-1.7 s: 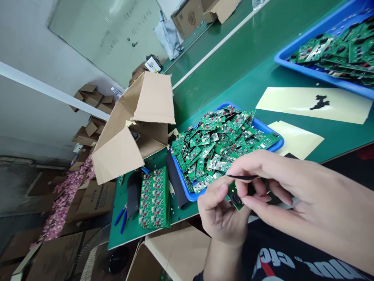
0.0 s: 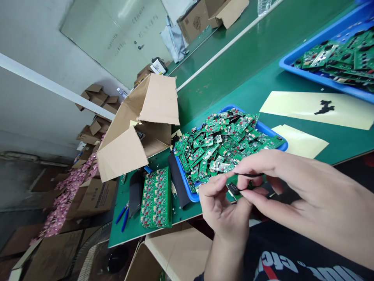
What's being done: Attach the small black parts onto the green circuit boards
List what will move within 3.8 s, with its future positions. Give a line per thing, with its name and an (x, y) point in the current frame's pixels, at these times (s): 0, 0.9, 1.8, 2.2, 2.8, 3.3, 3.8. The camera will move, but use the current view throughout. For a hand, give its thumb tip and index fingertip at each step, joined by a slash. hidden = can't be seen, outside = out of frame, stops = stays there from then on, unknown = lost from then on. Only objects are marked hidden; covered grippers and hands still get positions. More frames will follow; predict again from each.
green circuit board: (235, 191) (233, 186) (254, 201) (259, 213) (260, 220) (265, 225) (264, 218)
black foam strip: (248, 175) (240, 168) (282, 166) (283, 179) (271, 173) (277, 179) (260, 162)
left hand: (257, 192)/(225, 184) (255, 188)/(223, 178) (259, 210)/(228, 171) (270, 224)/(235, 181) (258, 225)/(238, 182) (263, 230)/(240, 186) (254, 216)/(246, 186)
right hand: (257, 180)/(237, 180) (247, 180)/(226, 172) (246, 179)/(235, 164) (249, 184)/(231, 179) (246, 193)/(230, 177) (247, 186)/(228, 180) (246, 179)/(232, 167)

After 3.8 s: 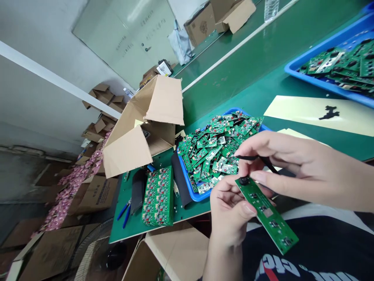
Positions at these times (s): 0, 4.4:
green circuit board: (266, 214) (232, 186)
black foam strip: (264, 160) (266, 175)
left hand: (257, 211)/(249, 184) (234, 184)/(229, 174)
right hand: (250, 176)/(237, 165) (266, 191)/(263, 176)

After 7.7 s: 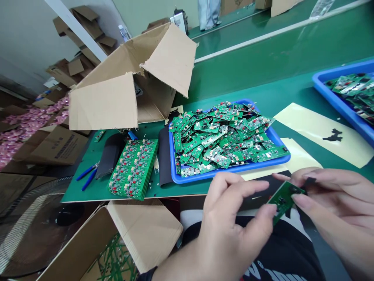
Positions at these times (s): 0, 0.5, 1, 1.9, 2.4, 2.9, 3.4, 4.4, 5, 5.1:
green circuit board: (283, 201) (309, 229) (296, 209) (276, 210) (272, 211) (278, 225) (280, 230) (277, 226) (273, 217) (274, 218)
black foam strip: hidden hidden (312, 211) (289, 191) (278, 182) (274, 185) (276, 186) (273, 187) (279, 195) (277, 193)
left hand: (273, 207)/(270, 188) (278, 223)/(287, 232) (279, 209)/(283, 210) (272, 200)/(268, 183) (269, 199)/(267, 183) (277, 208)/(277, 195) (272, 212)/(279, 196) (272, 213)/(275, 192) (267, 203)/(264, 189) (268, 202)/(264, 189)

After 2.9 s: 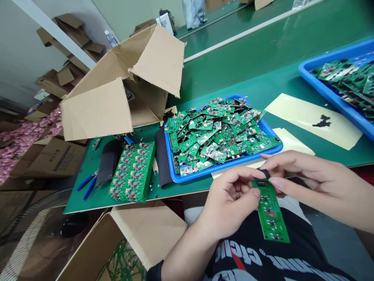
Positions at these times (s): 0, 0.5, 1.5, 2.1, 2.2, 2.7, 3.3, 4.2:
green circuit board: (271, 212) (273, 215) (271, 212) (267, 204) (268, 205) (270, 202) (270, 201) (265, 202)
black foam strip: (265, 174) (267, 175) (265, 176) (271, 183) (269, 182) (260, 176) (256, 176) (256, 176)
left hand: (269, 195)/(268, 183) (265, 200)/(270, 184) (266, 200)/(267, 181) (260, 192)/(257, 179) (261, 191)/(257, 179) (266, 189)/(257, 178) (263, 183)/(257, 179) (255, 187)/(261, 181)
right hand: (273, 179)/(261, 173) (272, 181)/(263, 175) (273, 182)/(263, 176) (278, 184)/(269, 186) (279, 188)/(268, 188) (277, 190)/(261, 189) (272, 185)/(253, 177) (272, 174)/(261, 179)

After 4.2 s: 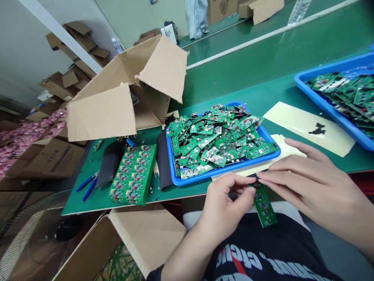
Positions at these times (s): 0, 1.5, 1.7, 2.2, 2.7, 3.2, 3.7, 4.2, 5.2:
green circuit board: (264, 205) (265, 209) hidden hidden hidden (249, 188) (245, 185) (246, 185) (246, 179)
black foam strip: (255, 180) (266, 191) (267, 199) (285, 219) (269, 196) (263, 202) (251, 184) (251, 183) (257, 191)
left hand: (254, 190)/(260, 184) (271, 222)/(269, 193) (273, 229)/(266, 200) (258, 192)/(252, 183) (244, 188)/(247, 182) (242, 183)/(242, 180) (249, 190)/(239, 184) (257, 200)/(242, 189) (253, 184)/(238, 177)
right hand: (270, 177)/(260, 182) (263, 204)/(257, 209) (260, 204)/(256, 204) (280, 174)/(256, 167) (275, 188)/(253, 169) (269, 193)/(251, 182) (257, 187)/(248, 180) (258, 191)/(263, 204) (255, 191)/(265, 200)

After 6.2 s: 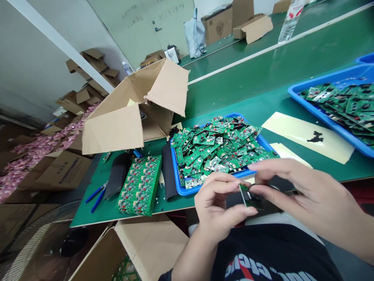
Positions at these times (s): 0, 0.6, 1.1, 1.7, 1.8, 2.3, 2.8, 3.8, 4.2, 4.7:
green circuit board: (248, 197) (249, 213) (251, 215) (251, 205) (252, 205) (251, 211) (251, 193) stops
black foam strip: (260, 199) hidden hidden hidden hidden hidden (299, 176) (285, 216) (286, 211) (257, 192)
left hand: (260, 216)/(243, 188) (243, 205)/(248, 192) (247, 199)/(256, 202) (250, 201)/(248, 186) (250, 200)/(250, 189) (254, 200)/(255, 194) (256, 202)/(251, 184) (244, 196)/(246, 191) (258, 206)/(252, 191) (263, 207)/(249, 190)
right hand: (257, 183)/(250, 184) (260, 183)/(250, 187) (261, 186)/(251, 191) (259, 184)/(261, 194) (260, 183)/(258, 191) (266, 183)/(250, 189) (303, 145)/(285, 147) (257, 196)/(239, 181) (254, 196)/(252, 196) (259, 196)/(255, 198)

